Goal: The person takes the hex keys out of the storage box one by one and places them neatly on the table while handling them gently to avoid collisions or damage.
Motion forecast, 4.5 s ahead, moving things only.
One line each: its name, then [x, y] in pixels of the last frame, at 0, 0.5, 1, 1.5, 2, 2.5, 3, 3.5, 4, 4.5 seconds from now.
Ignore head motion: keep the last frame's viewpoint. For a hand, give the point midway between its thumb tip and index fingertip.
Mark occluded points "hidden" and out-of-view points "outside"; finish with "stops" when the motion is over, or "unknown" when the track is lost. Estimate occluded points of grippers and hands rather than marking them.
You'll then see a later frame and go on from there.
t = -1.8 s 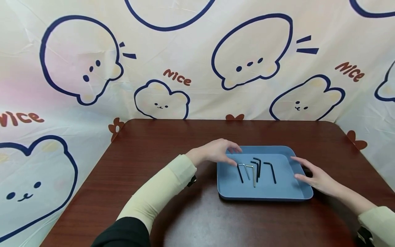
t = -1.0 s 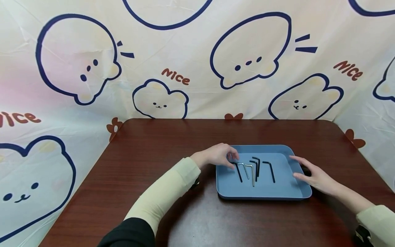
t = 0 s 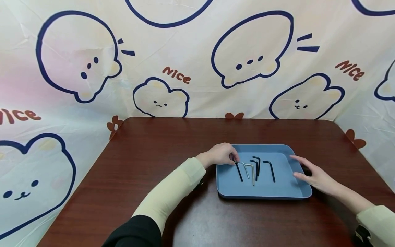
black hex key: [239, 171] [237, 171] [237, 171] [236, 172] [237, 172] [238, 171] [237, 169] [226, 167] [210, 163] [194, 160]
left hand: [233, 164] [232, 163] [232, 164] [232, 164] [232, 164] [233, 163] [232, 162] [222, 159] [205, 155] [188, 152]

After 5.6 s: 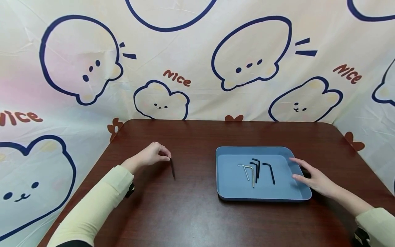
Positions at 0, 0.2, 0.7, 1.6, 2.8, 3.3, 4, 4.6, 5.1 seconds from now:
left hand: [166, 160] [165, 160] [165, 162] [166, 162] [166, 162] [169, 159] [195, 155] [223, 154] [233, 158]

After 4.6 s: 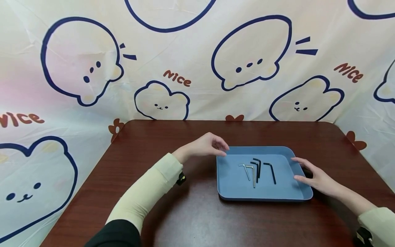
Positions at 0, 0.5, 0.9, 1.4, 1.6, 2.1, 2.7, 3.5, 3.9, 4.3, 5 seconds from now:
small silver hex key: [246, 172] [246, 172] [246, 172] [246, 172] [246, 172] [246, 171] [242, 177] [240, 178] [240, 177] [241, 174] [237, 169]
left hand: [223, 154] [234, 158] [237, 160] [238, 162] [238, 163] [238, 166] [238, 169] [235, 170] [236, 169] [236, 166] [231, 161]

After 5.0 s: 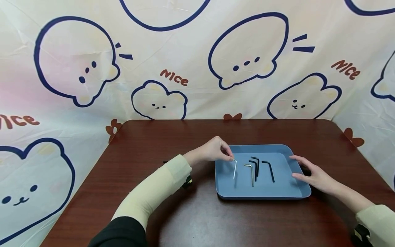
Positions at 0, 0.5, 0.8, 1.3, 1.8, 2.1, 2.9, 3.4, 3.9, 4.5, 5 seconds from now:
small silver hex key: [235, 168] [218, 163] [208, 162] [194, 164] [183, 163] [180, 166] [177, 169] stops
left hand: [229, 160] [212, 156] [202, 155] [187, 157] [175, 157] [173, 160] [171, 163] [168, 162] [168, 162] [171, 155] [187, 150]

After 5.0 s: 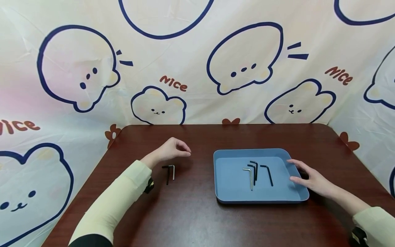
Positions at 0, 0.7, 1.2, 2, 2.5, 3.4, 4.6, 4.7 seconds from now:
left hand: [186, 154] [210, 153] [220, 155] [231, 156] [238, 157] [246, 170] [243, 172] [243, 172]

